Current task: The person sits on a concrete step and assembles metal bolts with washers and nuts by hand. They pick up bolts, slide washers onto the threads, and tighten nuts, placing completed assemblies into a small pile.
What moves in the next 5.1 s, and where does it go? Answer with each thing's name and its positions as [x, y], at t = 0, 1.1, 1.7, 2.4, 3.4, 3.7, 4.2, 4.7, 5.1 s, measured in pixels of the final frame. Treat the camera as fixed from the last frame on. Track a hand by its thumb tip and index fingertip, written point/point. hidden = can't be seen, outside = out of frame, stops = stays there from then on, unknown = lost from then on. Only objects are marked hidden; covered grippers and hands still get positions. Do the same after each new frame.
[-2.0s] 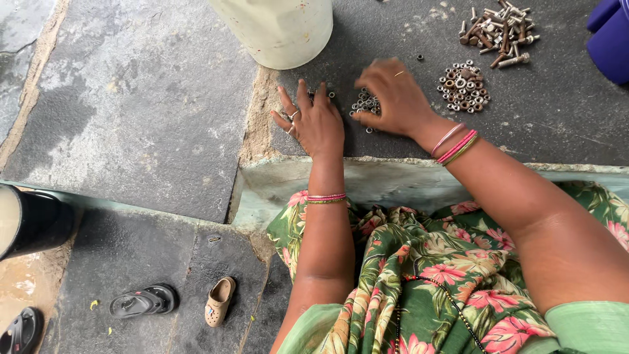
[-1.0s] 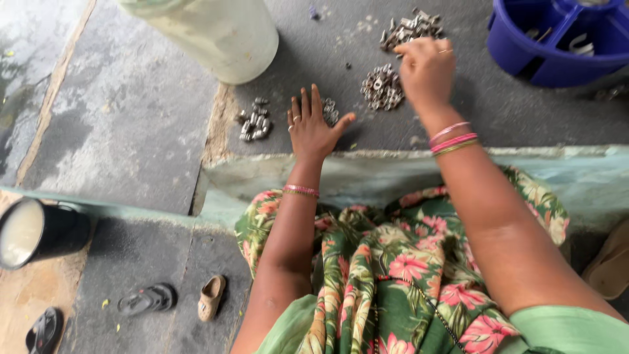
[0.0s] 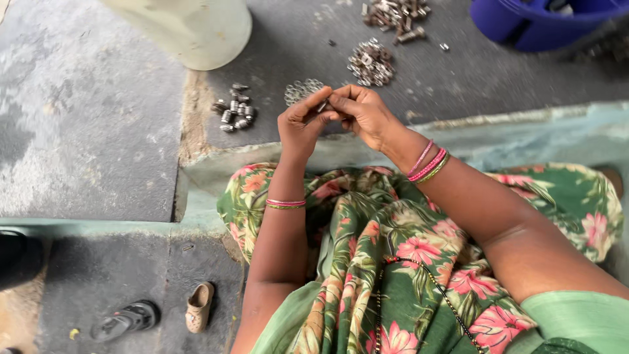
small steel bolt: [323, 105] [289, 64] [283, 63] [293, 79] [303, 81] stops
left hand: [332, 110]/[326, 89] [288, 65]/[276, 55] [292, 65]/[282, 53] [296, 82]/[292, 72] [306, 82]/[301, 77] [311, 82]/[307, 76] [311, 83]/[306, 78] [309, 79]/[301, 73] [307, 81]/[303, 73]
right hand: [334, 96]/[334, 99] [331, 128]/[307, 88] [323, 106]/[302, 76] [316, 89]/[310, 82] [320, 81]/[318, 77] [320, 75]/[318, 73] [320, 77]/[319, 73] [322, 71]/[316, 71] [320, 76]/[317, 73]

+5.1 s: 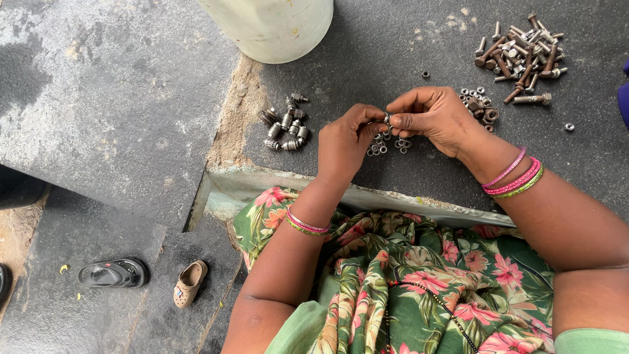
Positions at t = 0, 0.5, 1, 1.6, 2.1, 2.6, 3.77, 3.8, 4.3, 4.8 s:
small bunch of metal washers: [388, 120] [388, 118] [388, 117] [390, 121] [387, 115] [390, 119] [377, 112] [375, 111] [381, 115] [378, 119]
right hand: [396, 118]/[392, 112] [395, 122]/[392, 114] [400, 114]/[397, 109] [398, 118]/[394, 113] [404, 107]/[399, 102] [397, 112]/[393, 104] [398, 129]/[399, 100] [400, 136]/[399, 101] [400, 130]/[394, 120] [400, 117]/[389, 110]

